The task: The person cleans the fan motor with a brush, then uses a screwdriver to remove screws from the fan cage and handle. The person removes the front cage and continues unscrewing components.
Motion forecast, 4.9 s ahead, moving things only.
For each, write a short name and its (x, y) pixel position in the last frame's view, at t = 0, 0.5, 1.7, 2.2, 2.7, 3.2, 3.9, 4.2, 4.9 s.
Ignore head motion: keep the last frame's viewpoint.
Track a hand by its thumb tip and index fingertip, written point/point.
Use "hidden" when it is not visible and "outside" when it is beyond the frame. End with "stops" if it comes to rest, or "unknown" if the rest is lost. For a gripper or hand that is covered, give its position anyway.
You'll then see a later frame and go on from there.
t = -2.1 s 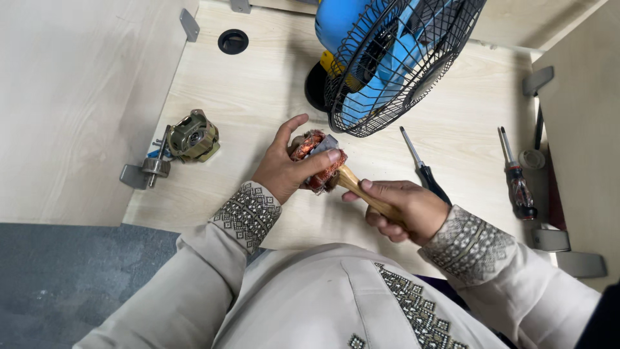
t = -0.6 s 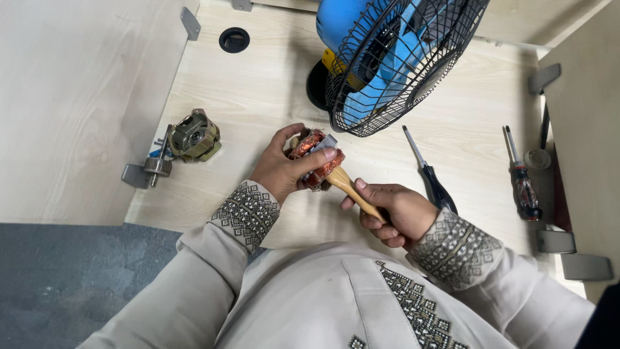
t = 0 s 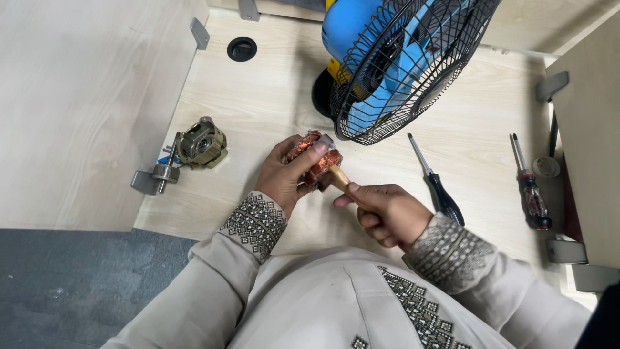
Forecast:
copper-wound motor stator: (313, 159) (311, 154) (311, 153) (314, 149) (311, 149) (313, 156) (302, 148) (302, 139) (297, 144)
left hand: (321, 148)/(309, 138) (319, 144)/(300, 134) (321, 146)/(296, 129) (324, 140)/(301, 126) (322, 142)/(298, 123) (327, 150)/(299, 126) (311, 137)/(293, 122) (307, 129)/(290, 118) (293, 129)/(293, 124)
right hand: (354, 188)/(339, 207) (353, 189)/(345, 219) (362, 189)/(357, 201) (365, 192)/(354, 205) (352, 201)/(349, 215) (366, 191)/(359, 208) (359, 187)/(346, 212) (359, 194)/(365, 185) (374, 196)/(359, 218)

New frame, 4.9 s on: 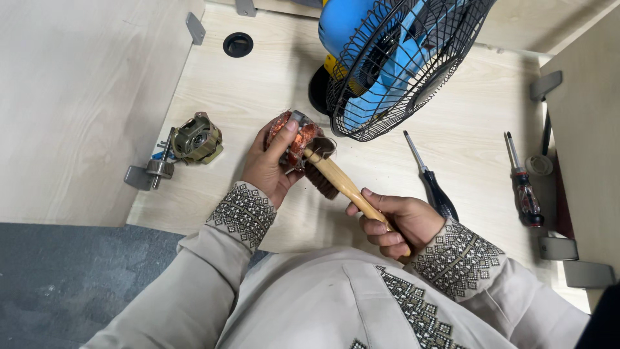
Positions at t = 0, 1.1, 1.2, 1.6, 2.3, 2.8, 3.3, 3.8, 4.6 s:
copper-wound motor stator: (293, 140) (288, 149) (287, 137) (275, 141) (271, 145) (290, 154) (280, 166) (277, 161) (298, 166)
wooden brush: (347, 188) (310, 134) (343, 123) (371, 120) (423, 253) (378, 179) (354, 166) (328, 172) (321, 141)
thin strand of wire: hidden hidden (305, 170) (338, 195) (382, 235) (406, 257) (406, 257) hidden hidden
left hand: (288, 124)/(289, 120) (271, 115)/(289, 117) (265, 116)/(279, 120) (253, 119)/(271, 128) (250, 119)/(270, 133) (294, 152)/(281, 137) (281, 176)/(268, 141) (255, 137)/(279, 134) (262, 129)/(301, 139)
right hand: (369, 192)/(354, 215) (305, 178)/(309, 173) (317, 165)/(316, 172) (343, 154)/(345, 177) (437, 278)/(435, 252) (390, 214)/(390, 178) (366, 193)/(368, 176) (359, 198)/(351, 170) (340, 177)/(336, 145)

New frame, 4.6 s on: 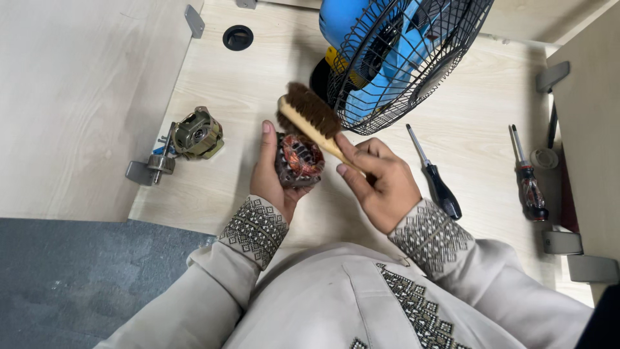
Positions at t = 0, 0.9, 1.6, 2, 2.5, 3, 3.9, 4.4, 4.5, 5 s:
copper-wound motor stator: (299, 161) (275, 118) (271, 132) (267, 138) (274, 153) (181, 122) (190, 117) (186, 114) stops
wooden brush: (323, 136) (311, 160) (354, 163) (341, 164) (343, 164) (367, 189) (370, 196) (443, 178) (464, 173) (483, 143)
left hand: (263, 123)/(303, 134) (246, 103)/(283, 113) (228, 110)/(272, 121) (221, 118)/(274, 124) (225, 121)/(268, 136) (202, 103)/(159, 105) (212, 146)/(175, 93) (214, 134)/(168, 94) (216, 134)/(169, 94) (235, 131)/(186, 89)
right hand: (342, 172)/(338, 140) (349, 200)/(341, 169) (373, 202)/(373, 172) (362, 201)/(362, 170) (360, 203)/(355, 176) (379, 219)/(380, 191) (379, 226)/(382, 202) (441, 210)/(449, 196) (458, 201)/(468, 189) (489, 172)/(506, 159)

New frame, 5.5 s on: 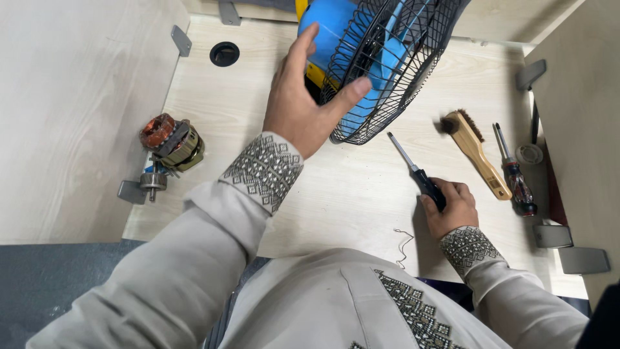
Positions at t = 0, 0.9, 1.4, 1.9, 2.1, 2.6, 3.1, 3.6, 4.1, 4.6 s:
black-handled screwdriver: (418, 174) (444, 196) (449, 200) (430, 201) (426, 203) (424, 201) (425, 199) (426, 198) stops
blue fan with black cage and yellow handle: (376, 60) (376, 73) (371, 89) (371, 83) (372, 86) stops
left hand: (367, 88)/(309, 24) (421, 38)/outside (396, 85)/outside (408, 80)/outside (407, 83)/outside (411, 87)/outside (420, 87)/outside (417, 87)/outside (423, 82)/outside (424, 43)/outside
right hand: (422, 198)/(434, 178) (430, 219)/(443, 199) (430, 224)/(440, 204) (421, 227)/(431, 208) (419, 229)/(430, 210) (415, 232)/(432, 208) (415, 231)/(433, 206) (417, 230)/(434, 206) stops

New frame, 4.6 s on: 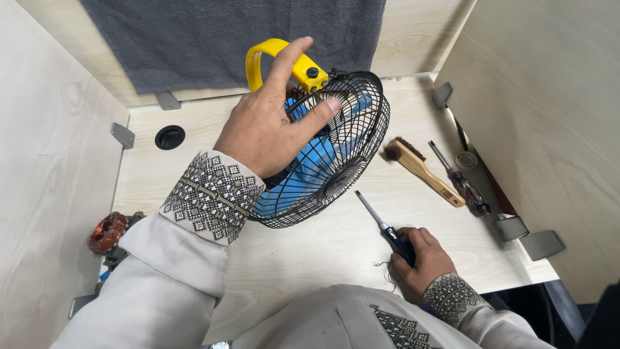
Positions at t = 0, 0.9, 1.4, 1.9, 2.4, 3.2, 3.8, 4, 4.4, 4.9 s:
black-handled screwdriver: (388, 231) (387, 231) (387, 231) (387, 231) (386, 230) (386, 230) (386, 231) (386, 230) (386, 230) (401, 224)
left hand: (332, 109)/(301, 46) (325, 96)/(307, 44) (326, 94)/(306, 42) (327, 94)/(307, 41) (325, 91)/(305, 43) (316, 94)/(302, 42) (322, 98)/(303, 43) (324, 93)/(304, 43) (326, 93)/(305, 44) (345, 133)/(300, 47)
right hand: (395, 259)/(403, 235) (395, 257)/(401, 232) (394, 257)/(401, 231) (394, 257)/(401, 233) (393, 254)/(400, 232) (392, 254)/(401, 232) (393, 254)/(401, 232) (392, 255)/(401, 232) (392, 254)/(401, 231) (407, 246)/(410, 237)

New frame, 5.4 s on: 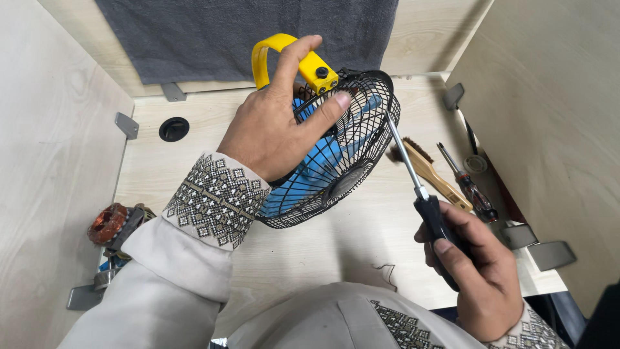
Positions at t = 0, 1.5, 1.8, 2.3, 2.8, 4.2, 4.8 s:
black-handled screwdriver: (425, 202) (398, 173) (396, 171) (403, 167) (402, 168) (397, 170) (400, 72)
left hand: (342, 103)/(312, 39) (330, 94)/(314, 37) (331, 91)/(315, 38) (321, 95)/(312, 38) stops
right hand: (443, 245)/(435, 208) (435, 228)/(416, 177) (432, 224)/(414, 174) (416, 221)/(429, 177) (405, 223)/(430, 175) (411, 219)/(419, 195) (360, 111)/(365, 114)

